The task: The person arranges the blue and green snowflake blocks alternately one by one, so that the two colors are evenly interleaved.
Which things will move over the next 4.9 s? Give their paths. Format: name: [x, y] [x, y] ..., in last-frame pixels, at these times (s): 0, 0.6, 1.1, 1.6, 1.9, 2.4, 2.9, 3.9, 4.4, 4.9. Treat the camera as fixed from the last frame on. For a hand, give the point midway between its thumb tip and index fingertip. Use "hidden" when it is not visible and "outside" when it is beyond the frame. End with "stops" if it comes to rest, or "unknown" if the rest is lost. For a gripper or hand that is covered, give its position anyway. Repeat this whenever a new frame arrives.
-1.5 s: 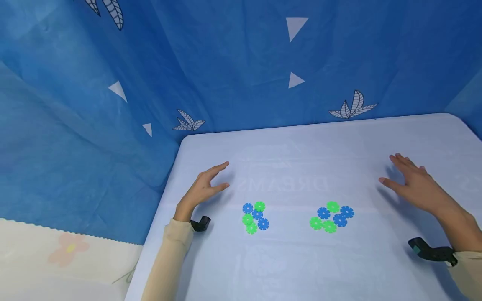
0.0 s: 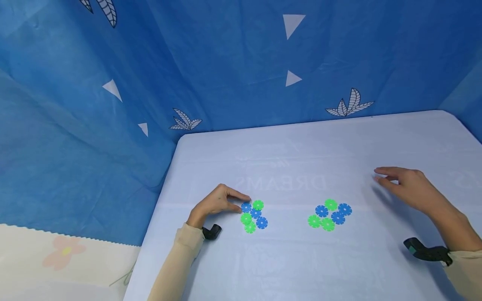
blue snowflake block: [246, 207] [246, 207] [246, 207] [246, 207] [246, 207] [246, 207] [247, 206] [243, 193] [245, 174] [246, 170]
left hand: [245, 208] [246, 209] [247, 209] [247, 209] [246, 208] [246, 208] [247, 208] [244, 194] [245, 173] [246, 170]
right hand: [378, 177] [361, 181] [316, 189] [271, 199] [262, 204] [256, 208] stops

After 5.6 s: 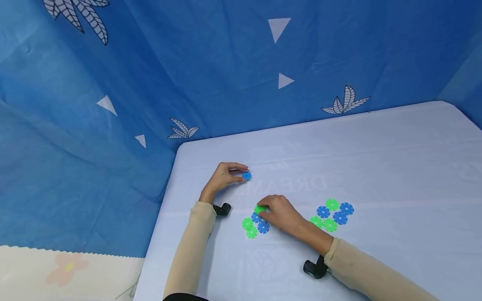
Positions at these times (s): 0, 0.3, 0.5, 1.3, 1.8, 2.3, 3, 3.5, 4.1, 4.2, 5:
green snowflake block: [260, 209] [260, 209] [260, 210] [260, 209] [260, 209] [263, 200] [261, 179] [256, 176] stops
right hand: [257, 212] [257, 212] [257, 212] [257, 212] [257, 212] [261, 202] [258, 180] [254, 176] stops

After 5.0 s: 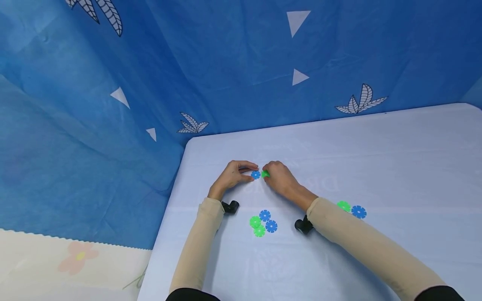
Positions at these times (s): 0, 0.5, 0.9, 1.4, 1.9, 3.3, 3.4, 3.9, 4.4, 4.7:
left hand: [256, 174] [256, 174] [256, 174] [256, 174] [256, 174] [267, 174] stops
right hand: [264, 174] [263, 175] [263, 174] [263, 174] [265, 174] [264, 218] stops

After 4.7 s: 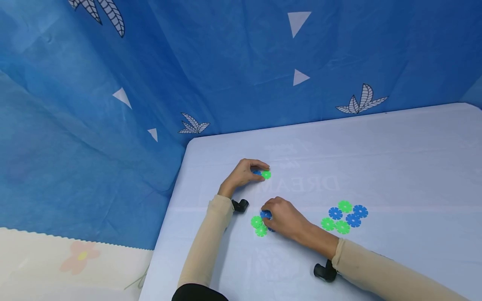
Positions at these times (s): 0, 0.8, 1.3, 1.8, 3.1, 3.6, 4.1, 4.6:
blue snowflake block: [266, 214] [276, 193] [278, 183] [277, 177] stops
right hand: [263, 217] [274, 194] [276, 184] [275, 177] [274, 176] [275, 177] [265, 190] [255, 224]

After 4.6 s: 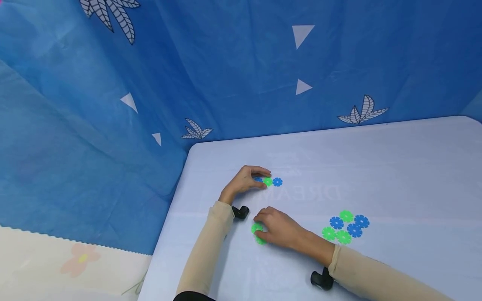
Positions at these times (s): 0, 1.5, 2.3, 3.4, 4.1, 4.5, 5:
green snowflake block: [257, 228] [261, 230] [279, 208] [288, 189] [287, 181] stops
left hand: [270, 181] [279, 183] stops
right hand: [255, 229] [259, 233] [277, 210] [286, 191] [287, 183] stops

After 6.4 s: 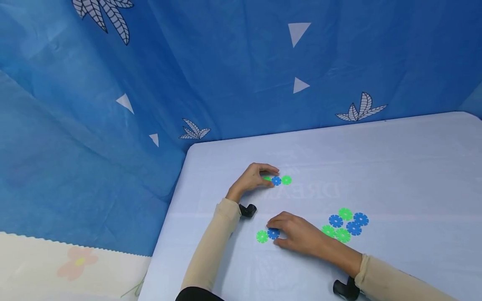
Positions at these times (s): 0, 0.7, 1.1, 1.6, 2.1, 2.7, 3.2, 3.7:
blue snowflake block: [273, 233] [273, 236] [273, 235] [276, 233] [283, 220] [295, 195] [300, 184] [299, 180]
right hand: [271, 238] [270, 239] [269, 240] [272, 238] [279, 223] [291, 196] [296, 185] [297, 180]

